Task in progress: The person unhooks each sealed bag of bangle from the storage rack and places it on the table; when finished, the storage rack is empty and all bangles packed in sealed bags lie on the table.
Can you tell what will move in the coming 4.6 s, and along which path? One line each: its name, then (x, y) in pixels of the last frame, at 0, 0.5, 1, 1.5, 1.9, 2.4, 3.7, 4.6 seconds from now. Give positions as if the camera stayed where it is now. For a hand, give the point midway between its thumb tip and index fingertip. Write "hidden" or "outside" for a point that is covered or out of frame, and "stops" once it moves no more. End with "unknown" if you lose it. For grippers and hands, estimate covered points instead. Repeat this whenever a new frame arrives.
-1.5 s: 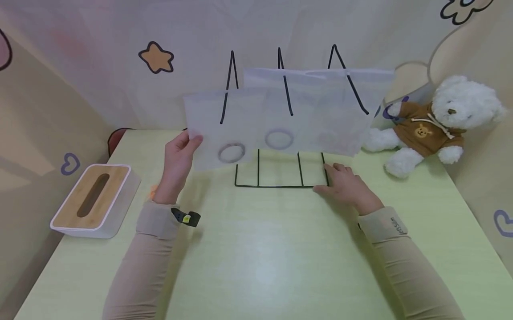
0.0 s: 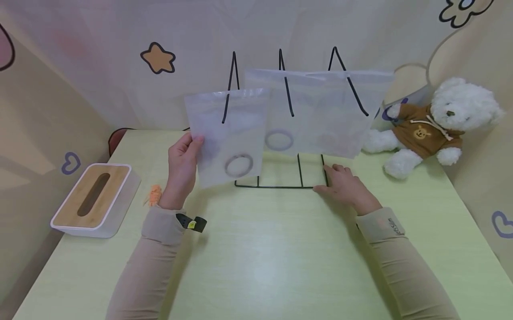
clear sealed bag with brown bangle: (228, 138) (227, 139) (226, 141) (225, 146) (224, 149) (223, 152) (219, 160) (213, 165)
left hand: (211, 136) (210, 138) (208, 140) (207, 144) (205, 147) (204, 150) (198, 156) (190, 160)

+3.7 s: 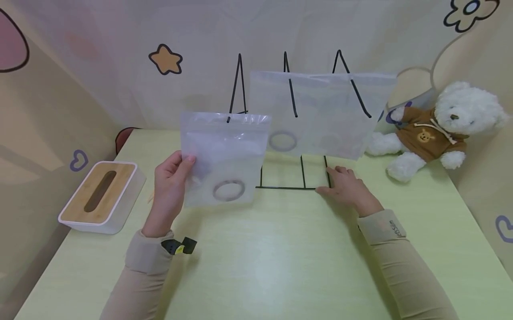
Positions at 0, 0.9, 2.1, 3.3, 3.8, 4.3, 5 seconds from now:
clear sealed bag with brown bangle: (224, 159) (217, 165) (177, 193) (188, 232) (192, 234) (212, 242) (212, 242)
left hand: (203, 155) (195, 159) (160, 186) (178, 205) (178, 207) (179, 206) (187, 209)

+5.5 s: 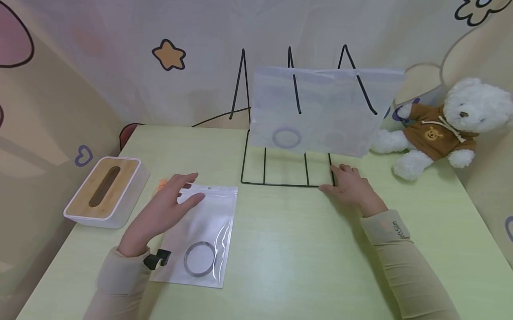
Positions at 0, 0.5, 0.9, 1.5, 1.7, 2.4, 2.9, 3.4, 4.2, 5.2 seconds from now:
left hand: (208, 184) (248, 140) (253, 115) (254, 115) (255, 115) (258, 114) (260, 114) (260, 115) (264, 117) (268, 117)

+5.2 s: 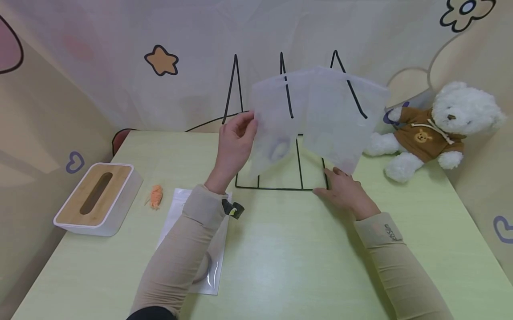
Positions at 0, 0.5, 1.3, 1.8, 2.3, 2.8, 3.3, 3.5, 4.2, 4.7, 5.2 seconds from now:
clear sealed bag with purple bangle: (281, 122) (280, 127) (279, 139) (280, 145) (279, 148) (280, 152) (281, 156) (281, 157) (285, 192) (279, 197) (270, 218)
left hand: (261, 121) (260, 124) (255, 130) (254, 134) (253, 135) (253, 138) (253, 141) (253, 142) (255, 171) (249, 175) (246, 183)

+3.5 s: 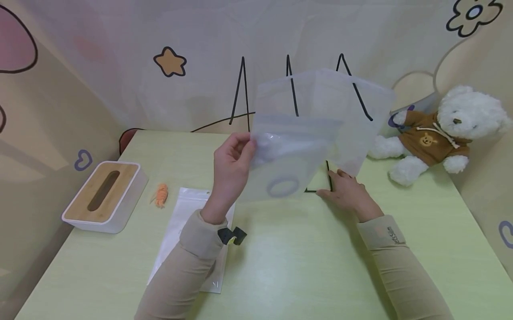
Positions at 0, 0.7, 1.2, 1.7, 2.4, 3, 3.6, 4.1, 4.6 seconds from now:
clear sealed bag with purple bangle: (287, 158) (290, 193) (284, 197) (275, 218) (267, 231) (268, 237) stops
left hand: (259, 142) (261, 172) (255, 175) (251, 183) (248, 195) (242, 201) (239, 198) (240, 199) (239, 203)

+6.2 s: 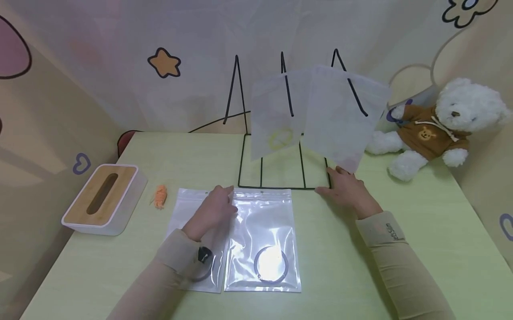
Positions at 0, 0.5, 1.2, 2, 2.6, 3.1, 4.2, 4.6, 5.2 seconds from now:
clear sealed bag with yellow bangle: (280, 113) (280, 113) (279, 112) (279, 113) (279, 116) (278, 119) (277, 123) (277, 125) (276, 128)
left hand: (237, 199) (253, 152) (264, 136) (264, 141) (261, 142) (260, 141) (259, 143) (257, 143) (255, 147)

